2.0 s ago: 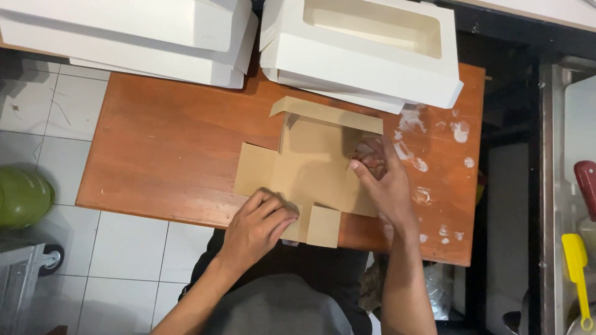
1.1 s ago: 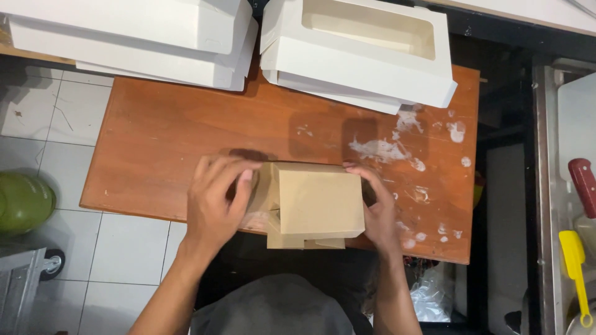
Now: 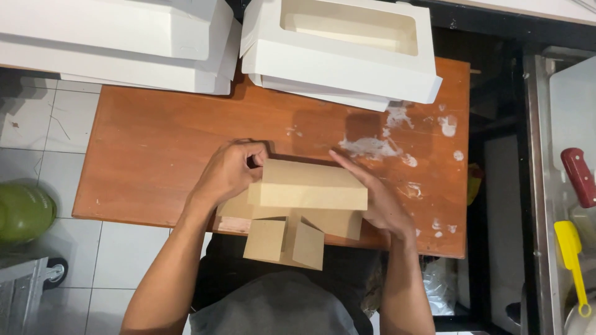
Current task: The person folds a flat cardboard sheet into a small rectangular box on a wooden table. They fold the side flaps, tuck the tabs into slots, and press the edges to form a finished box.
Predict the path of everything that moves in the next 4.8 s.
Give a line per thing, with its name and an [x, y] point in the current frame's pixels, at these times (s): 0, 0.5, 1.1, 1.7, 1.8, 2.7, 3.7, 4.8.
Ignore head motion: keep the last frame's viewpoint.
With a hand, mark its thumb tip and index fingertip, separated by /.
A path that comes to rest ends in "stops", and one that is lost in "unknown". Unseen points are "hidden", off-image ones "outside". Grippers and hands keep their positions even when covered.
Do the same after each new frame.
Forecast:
brown cardboard box: [305, 200] [305, 203] [297, 207] [299, 210] [299, 209] [297, 207] [301, 176] [301, 169]
left hand: [264, 175]/[260, 167] [275, 164]/[269, 163] [262, 173]/[272, 177] [280, 186]/[297, 172] [281, 185]/[295, 169] [249, 178]/[282, 167] [240, 190]/[251, 183] [273, 215]/[272, 198]
right hand: [333, 204]/[336, 150] [336, 170]/[332, 164] [350, 184]/[326, 179] [340, 190]/[321, 174] [344, 189]/[326, 173] [339, 184]/[331, 171] [354, 211]/[367, 191] [309, 225]/[311, 203]

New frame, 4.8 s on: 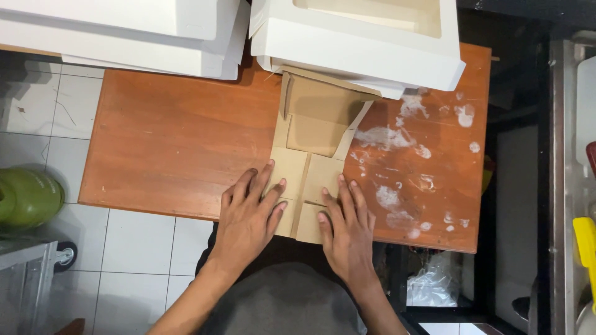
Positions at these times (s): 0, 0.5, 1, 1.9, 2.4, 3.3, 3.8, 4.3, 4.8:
brown cardboard box: [312, 156] [311, 157] [311, 153] [315, 153] [321, 154] [320, 153] [314, 152] [316, 154] [327, 155]
left hand: [283, 203]/[282, 186] [269, 184]/[278, 166] [262, 182]/[276, 158] [270, 189]/[274, 177] [274, 189]/[276, 186] [277, 185]/[284, 161] [280, 242]/[278, 207] [262, 219]/[278, 198] [280, 222]/[294, 203]
right hand: [320, 214]/[322, 192] [325, 202]/[332, 180] [337, 193]/[332, 167] [337, 199]/[340, 192] [345, 210]/[344, 207] [338, 193]/[346, 168] [320, 247]/[335, 209] [342, 227]/[338, 217] [361, 222]/[335, 218]

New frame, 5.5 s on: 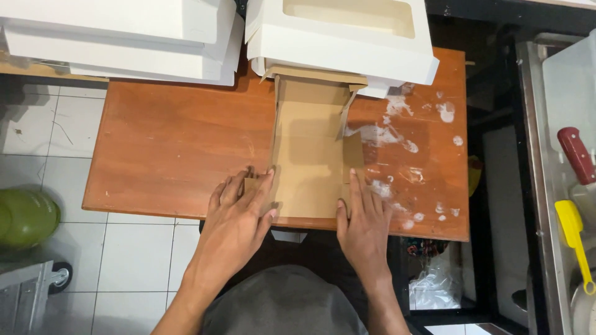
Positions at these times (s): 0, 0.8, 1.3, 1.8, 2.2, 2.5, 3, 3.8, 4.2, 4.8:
brown cardboard box: [312, 147] [308, 146] [309, 148] [308, 145] [296, 156] [296, 156] [292, 157] [291, 154] [291, 154] [290, 147]
left hand: [272, 210]/[272, 172] [253, 192]/[266, 167] [255, 191]/[266, 166] [265, 196]/[265, 151] [250, 176]/[270, 168] [230, 181]/[246, 173] [252, 204]/[236, 179] [262, 203]/[262, 171] [262, 202]/[262, 171] [258, 203]/[261, 172]
right hand: [340, 203]/[352, 173] [356, 198]/[367, 174] [337, 206]/[341, 208] [337, 206]/[347, 195] [344, 203]/[354, 194] [354, 205]/[364, 199] [349, 203]/[361, 194] [289, 235]/[305, 206] [289, 222]/[297, 204] [307, 202]/[314, 197]

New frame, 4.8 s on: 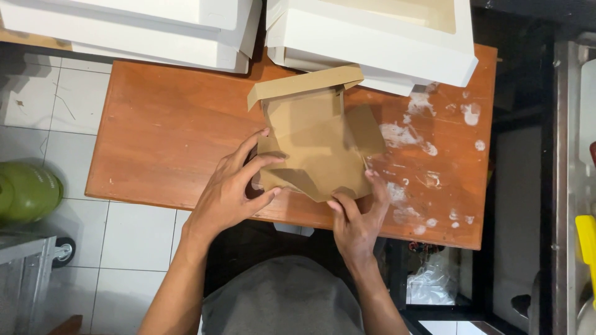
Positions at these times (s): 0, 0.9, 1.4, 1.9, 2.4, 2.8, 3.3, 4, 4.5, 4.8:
brown cardboard box: [314, 140] [317, 136] [311, 131] [311, 131] [307, 133] [314, 141] [318, 145] [296, 154] stops
left hand: [277, 197]/[282, 164] [283, 194]/[294, 160] [301, 194]/[293, 144] [282, 191]/[267, 128] [256, 144]/[242, 109] [259, 118]/[259, 99] [271, 128]/[280, 96] [256, 99]/[245, 138] [276, 131]/[258, 114] [254, 131]/[254, 121]
right hand: [328, 198]/[335, 193] [306, 180]/[314, 205] [322, 162]/[315, 158] [367, 164]/[383, 133] [357, 167]/[363, 141] [355, 171]/[360, 146] [353, 172]/[356, 148] [331, 217]/[335, 188] [327, 226]/[333, 193] [328, 223]/[333, 191]

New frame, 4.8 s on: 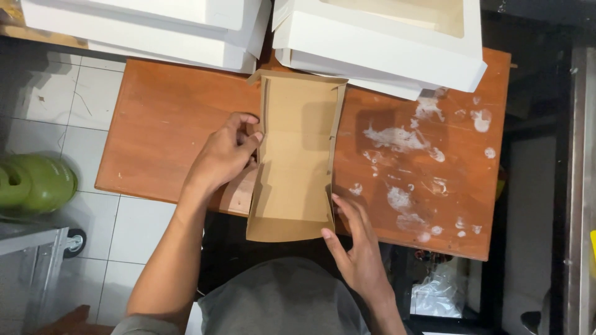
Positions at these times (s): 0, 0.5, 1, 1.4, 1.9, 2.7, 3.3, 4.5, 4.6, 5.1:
brown cardboard box: [295, 160] [291, 159] [297, 160] [300, 170] [305, 187] [325, 162] [341, 144] [337, 146] [338, 145] [344, 139]
left hand: [257, 134]/[258, 124] [247, 129]/[257, 123] [258, 141]/[267, 132] [247, 135]/[268, 138] [261, 176]/[274, 155] [291, 210]/[282, 147] [291, 151]/[287, 124] [324, 213]/[307, 135] [325, 213]/[302, 130] [333, 209]/[298, 127]
right hand: [326, 229]/[333, 196] [321, 236]/[329, 199] [332, 217]/[351, 182] [334, 204]/[353, 173] [347, 196]/[350, 171] [348, 195]/[362, 172] [399, 175]/[405, 149] [372, 172]/[389, 150] [383, 172]/[399, 148] [418, 176]/[420, 151]

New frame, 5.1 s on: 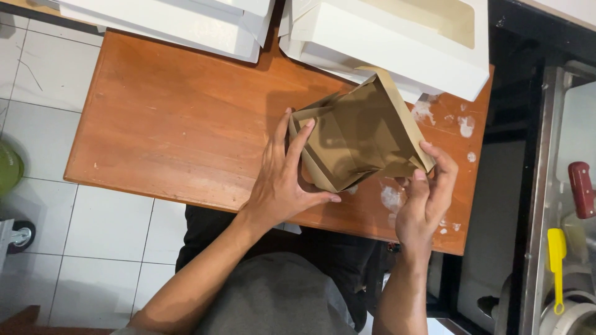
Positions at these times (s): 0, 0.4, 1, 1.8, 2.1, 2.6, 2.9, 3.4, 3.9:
brown cardboard box: [359, 133] [360, 137] [362, 134] [367, 148] [359, 159] [358, 160] [355, 157] stops
left hand: [342, 202]/[313, 118] [344, 210]/[324, 131] [343, 211]/[332, 149] [330, 217]/[342, 156] [329, 212]/[338, 140] [326, 215]/[334, 150] [326, 214]/[334, 148] [328, 214]/[332, 148] [328, 213]/[327, 149]
right hand: [428, 173]/[431, 149] [429, 163]/[433, 140] [446, 159]/[458, 129] [435, 160]/[444, 149] [425, 158]/[436, 143] [421, 148]/[403, 150] [386, 152]/[416, 135] [394, 142]/[408, 122] [409, 138]/[403, 142]

